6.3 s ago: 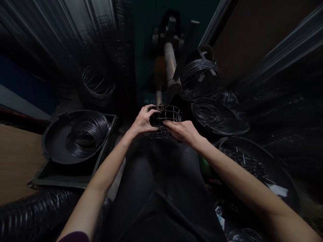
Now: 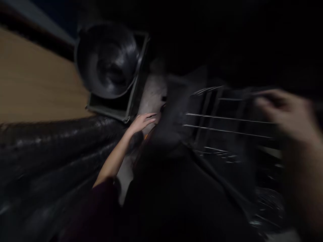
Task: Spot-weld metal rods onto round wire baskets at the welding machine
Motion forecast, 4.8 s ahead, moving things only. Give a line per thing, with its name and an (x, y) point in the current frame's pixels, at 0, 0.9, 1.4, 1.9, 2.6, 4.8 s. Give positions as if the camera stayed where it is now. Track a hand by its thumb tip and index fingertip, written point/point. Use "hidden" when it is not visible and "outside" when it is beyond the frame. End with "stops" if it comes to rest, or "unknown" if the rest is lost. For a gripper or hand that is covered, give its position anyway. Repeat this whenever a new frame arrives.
round wire basket: hidden (217, 118) (295, 130) (224, 115) (210, 117) (216, 122)
thin wire ring: hidden hidden hidden (228, 113) (219, 120) hidden
left hand: (153, 120)/(153, 117) (215, 83)/(212, 75) unknown

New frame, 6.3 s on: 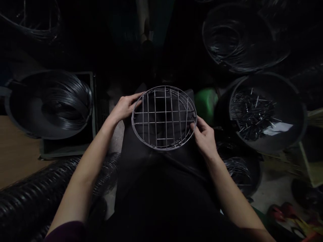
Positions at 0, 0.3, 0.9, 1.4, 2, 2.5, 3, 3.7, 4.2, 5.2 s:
round wire basket: (164, 118) (165, 116) (172, 108) (165, 110) (163, 114) (167, 110) (169, 107) (139, 116) (145, 108) (153, 111)
large wire ring: (164, 119) (165, 117) (169, 113) (166, 115) (164, 118) (166, 117) (167, 113) hidden hidden hidden
left hand: (144, 101)/(146, 94) (145, 100)/(146, 96) (142, 100)/(143, 96) (139, 98)/(141, 92) (148, 99)/(149, 90) (147, 100)/(150, 93) (146, 100)/(149, 92) (153, 93)/(157, 78) (155, 120)/(159, 81) (159, 123)/(151, 89)
right hand: (191, 123)/(190, 113) (186, 124)/(186, 116) (171, 146)/(185, 130) (198, 132)/(196, 121) (192, 125)/(193, 114) (189, 133)/(189, 124) (166, 145)/(189, 126) (237, 105)/(238, 105) (246, 101)/(243, 100) (238, 98)/(242, 102)

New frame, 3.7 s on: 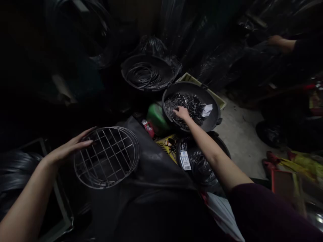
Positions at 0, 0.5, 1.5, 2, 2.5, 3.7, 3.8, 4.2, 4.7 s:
round wire basket: (107, 157) (111, 144) (111, 146) (113, 146) (101, 144) (73, 120) (75, 124) (68, 120) (70, 115)
short metal rods: hidden hidden hidden hidden (101, 151) (72, 121) (71, 120) (76, 119) (79, 127)
left hand: (92, 142)/(94, 127) (104, 161)/(84, 136) (110, 161)/(88, 140) (111, 161)/(103, 140) (99, 159)/(86, 141) (72, 135)/(52, 114) (72, 134)/(52, 114) (69, 129)/(49, 112) (64, 118)/(43, 100)
right hand: (173, 111)/(175, 111) (177, 106)/(177, 105) (172, 106)/(177, 107) unknown

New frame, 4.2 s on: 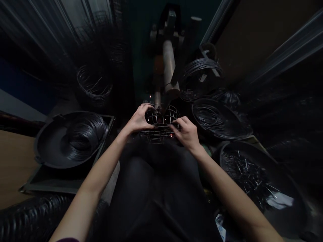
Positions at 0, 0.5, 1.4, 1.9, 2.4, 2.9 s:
round wire basket: (160, 122) (160, 119) (157, 136) (165, 132) (163, 127) (160, 125)
short metal rods: (167, 125) (166, 132) (166, 146) (165, 134) (162, 127) (167, 125)
left hand: (155, 127)/(155, 112) (156, 119)/(154, 102) (150, 145)/(147, 125) (157, 141)/(158, 124) (157, 134)/(157, 117) (156, 128)/(155, 112)
right hand: (170, 125)/(172, 126) (168, 114)/(171, 116) (171, 153)/(168, 149) (166, 140)/(162, 134) (165, 132)/(160, 127) (169, 126)/(169, 125)

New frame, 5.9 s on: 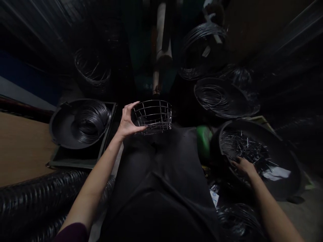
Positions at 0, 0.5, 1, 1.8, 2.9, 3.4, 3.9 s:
round wire basket: (152, 117) (154, 118) (159, 117) (160, 109) (155, 102) (156, 95) (152, 102)
short metal rod: hidden hidden (182, 132) (160, 110) (160, 101) hidden hidden
left hand: (148, 127)/(138, 103) (150, 126)/(142, 103) (155, 127)/(155, 109) (154, 118)/(152, 101) (152, 105)/(149, 89) (149, 101)/(142, 78) (142, 112)/(127, 90)

